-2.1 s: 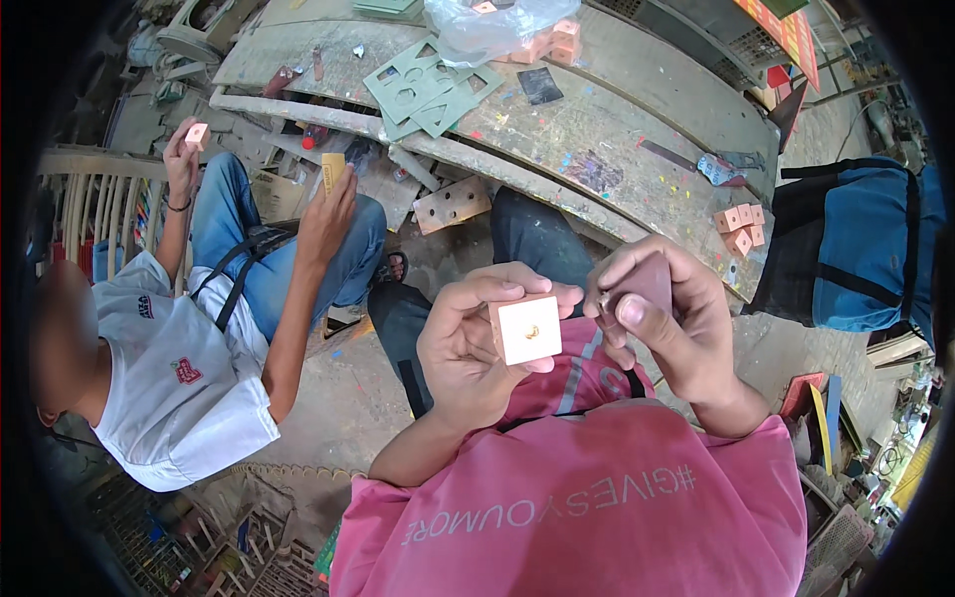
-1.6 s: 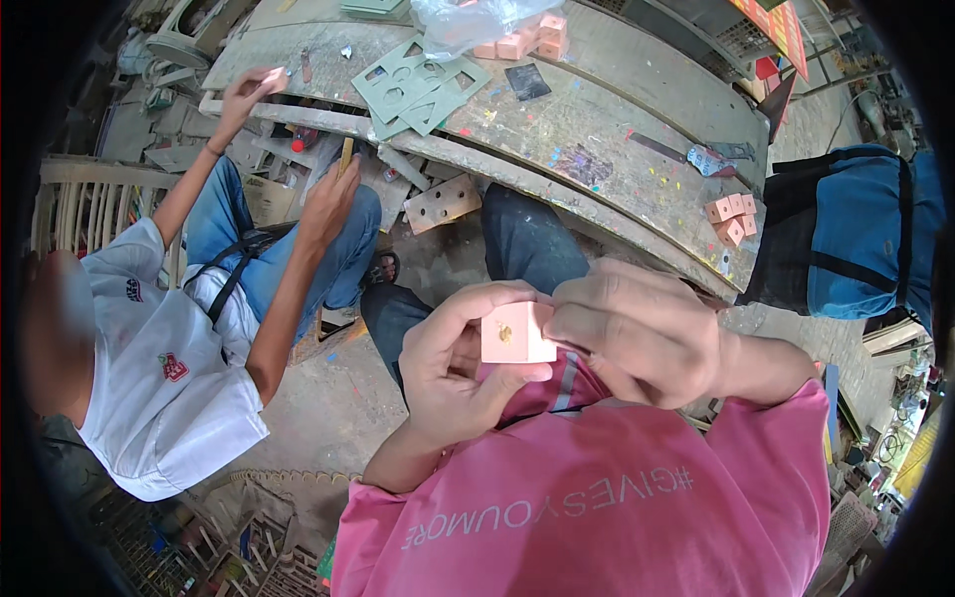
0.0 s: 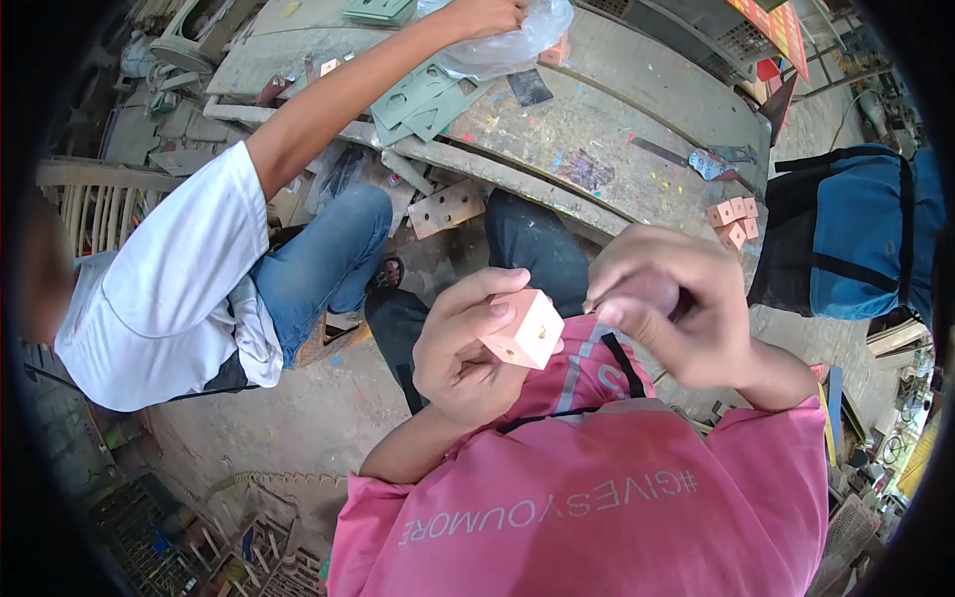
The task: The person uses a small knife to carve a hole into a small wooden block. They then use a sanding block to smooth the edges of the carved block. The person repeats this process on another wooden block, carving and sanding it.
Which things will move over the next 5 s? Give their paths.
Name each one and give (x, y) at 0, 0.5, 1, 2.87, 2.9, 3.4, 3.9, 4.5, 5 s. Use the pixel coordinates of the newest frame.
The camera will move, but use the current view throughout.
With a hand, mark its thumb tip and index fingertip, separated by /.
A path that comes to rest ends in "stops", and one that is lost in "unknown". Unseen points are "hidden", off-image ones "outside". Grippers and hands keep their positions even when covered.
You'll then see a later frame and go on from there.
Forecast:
pink wooden cube with holes: (524, 328) (534, 345) (530, 329) (523, 326) (523, 323) (525, 343) (520, 327) (527, 339) (535, 342)
folded brown sandpaper: (642, 293) hidden hidden (568, 329) (588, 321) (599, 324) (611, 328) (617, 335) (614, 326)
left hand: (543, 334)/(498, 301) (534, 341)/(531, 308) (550, 350)/(530, 291) (525, 322)/(549, 309) (531, 326)/(544, 299) (520, 293)/(542, 344) (495, 258)/(543, 339) (509, 357)/(535, 293) (549, 355)/(532, 322)
right hand: (609, 296)/(601, 289) (590, 334)/(580, 320) (587, 329)/(587, 327) (577, 331)/(567, 322) (578, 327)/(567, 318) (586, 366)/(568, 360) (581, 343)/(572, 333) (587, 343)/(578, 324) (586, 345)/(572, 329)

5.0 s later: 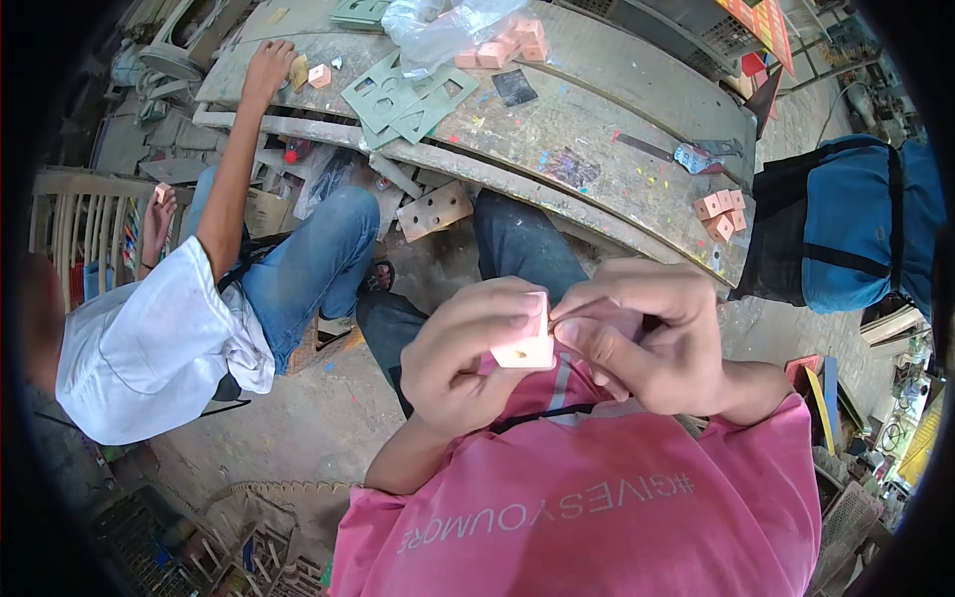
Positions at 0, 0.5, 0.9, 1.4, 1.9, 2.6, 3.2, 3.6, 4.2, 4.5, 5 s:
pink wooden cube with holes: (525, 336) (520, 369) (520, 337) (521, 327) (516, 334) (532, 345) (531, 346) (530, 349) (513, 330) (476, 304) (501, 327)
folded brown sandpaper: (603, 316) (602, 335) (602, 349) (597, 301) (598, 315) (591, 332) (584, 346) (581, 356) (577, 370) (611, 321) (560, 344)
left hand: (540, 349)/(521, 315) (520, 320)/(541, 349) (463, 257)/(522, 339) (548, 358)/(507, 293) (549, 362)/(502, 296) (521, 302)/(547, 331) (498, 300)/(555, 324) (512, 311)/(539, 329) (465, 317)/(514, 288) (465, 326)/(465, 264) (506, 351)/(498, 285)
right hand: (575, 336)/(561, 321) (576, 366)/(557, 371) (586, 343)/(571, 323) (568, 322)/(562, 310) (582, 340)/(566, 332) (585, 370)/(576, 358) (586, 348)/(576, 326) (589, 355)/(565, 336) (576, 364)/(572, 346) (605, 338)/(588, 331) (564, 347)/(551, 316)

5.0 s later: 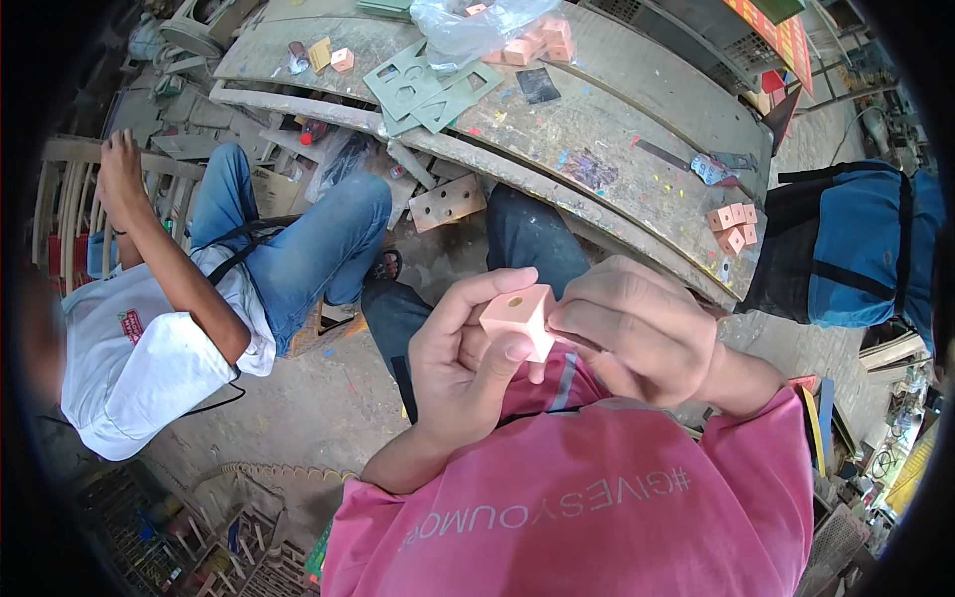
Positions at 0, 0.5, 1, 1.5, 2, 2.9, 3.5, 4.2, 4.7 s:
pink wooden cube with holes: (518, 319) (481, 317) (505, 318) (512, 323) (513, 329) (524, 317) (537, 294) (531, 315) (530, 328)
folded brown sandpaper: (576, 340) (627, 254) (628, 271) (629, 289) (595, 321) (660, 280) (630, 298) (607, 304) (592, 325)
left hand: (522, 343)/(517, 277) (505, 326)/(450, 267) (526, 344)/(495, 276) (543, 349)/(483, 293) (540, 338)/(494, 306) (491, 330)/(508, 279) (512, 309)/(530, 244) (556, 329)/(529, 281) (546, 345)/(533, 292)
right hand: (579, 344)/(570, 310) (607, 282)/(601, 290) (563, 330)/(553, 306) (597, 313)/(590, 303) (574, 332)/(569, 316) (634, 291)/(627, 271) (596, 307)/(602, 276) (576, 316)/(567, 307) (580, 329)/(571, 310)

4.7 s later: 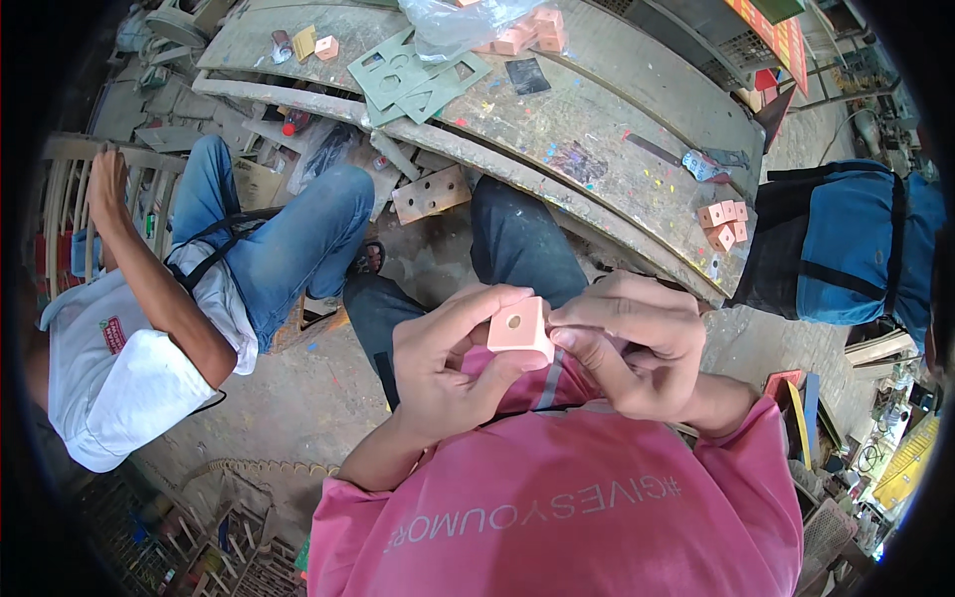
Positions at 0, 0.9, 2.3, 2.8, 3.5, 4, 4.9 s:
pink wooden cube with holes: (519, 330) (535, 310) (528, 337) (525, 315) (533, 313) (514, 309) (539, 320)
folded brown sandpaper: (585, 328) (587, 311) (594, 303) (579, 318) (614, 306) (644, 295) (602, 316)
left hand: (536, 347)/(522, 292) (531, 312)/(532, 304) (526, 327)/(532, 307) (550, 336)/(534, 283) (536, 309)/(548, 291) (545, 335)/(489, 278) (551, 337)/(550, 282)
right hand: (572, 332)/(563, 312) (561, 306)/(557, 319) (562, 328)/(564, 334) (581, 329)/(566, 311) (593, 348)/(577, 313) (619, 306)/(607, 288) (600, 338)/(588, 323)

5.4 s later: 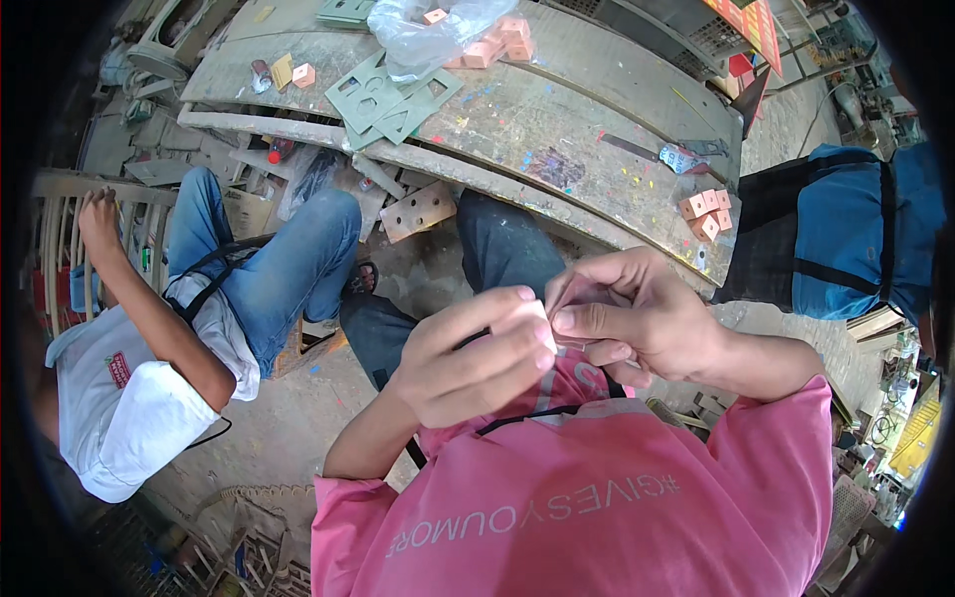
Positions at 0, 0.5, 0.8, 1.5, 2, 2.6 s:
pink wooden cube with holes: (530, 328) (484, 329) (503, 323) (513, 311) (510, 308) (527, 311)
folded brown sandpaper: (585, 300) (617, 287) (615, 316) (618, 301) (615, 285) hidden
left hand: (535, 343)/(541, 336) (481, 359)/(477, 276) (492, 352)/(504, 275) (527, 346)/(523, 270) (529, 331)/(518, 270) (541, 326)/(534, 279)
right hand: (563, 323)/(557, 328) (596, 296)/(582, 284) (593, 324)/(578, 345) (606, 311)/(591, 307) (612, 284)/(600, 233) (700, 244)/(718, 211)

